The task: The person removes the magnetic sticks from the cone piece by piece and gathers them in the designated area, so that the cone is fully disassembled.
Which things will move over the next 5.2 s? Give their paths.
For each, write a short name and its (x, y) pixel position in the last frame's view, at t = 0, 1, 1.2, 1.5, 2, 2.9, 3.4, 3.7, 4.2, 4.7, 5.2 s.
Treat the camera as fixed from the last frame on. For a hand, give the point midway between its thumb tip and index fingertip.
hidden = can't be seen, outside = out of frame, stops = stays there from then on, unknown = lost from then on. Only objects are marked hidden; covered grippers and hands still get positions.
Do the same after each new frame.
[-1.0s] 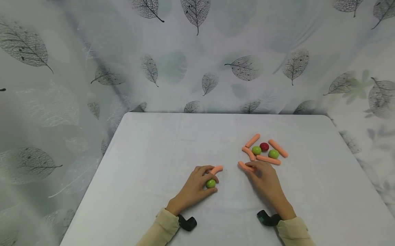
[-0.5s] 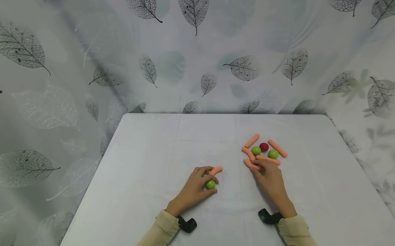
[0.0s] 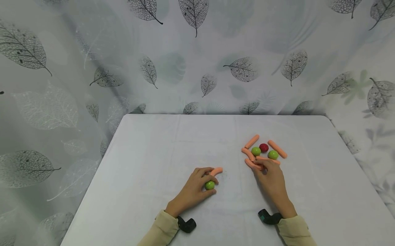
green ball: (210, 185) (208, 182) (209, 182) (211, 183) (217, 185) (218, 178) (219, 175) (221, 171) (226, 162) (232, 157) (236, 156)
curved peach magnetic stick: (215, 172) (219, 175) (220, 176) (224, 179) (229, 181) (231, 181) (232, 179) (235, 176) (241, 176) stops
left hand: (219, 189) (214, 183) (214, 183) (217, 186) (222, 188) (224, 180) (225, 175) (226, 170) (231, 162) (236, 157) (240, 156)
right hand: (256, 165) (246, 168) (241, 171) (236, 175) (229, 182) (230, 182) (231, 180) (235, 177) (239, 175) stops

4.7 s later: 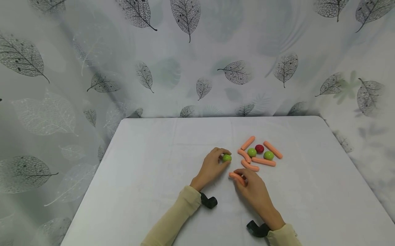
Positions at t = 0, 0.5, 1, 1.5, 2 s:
left hand: (232, 158) (236, 157) (237, 156) (233, 158) (222, 162)

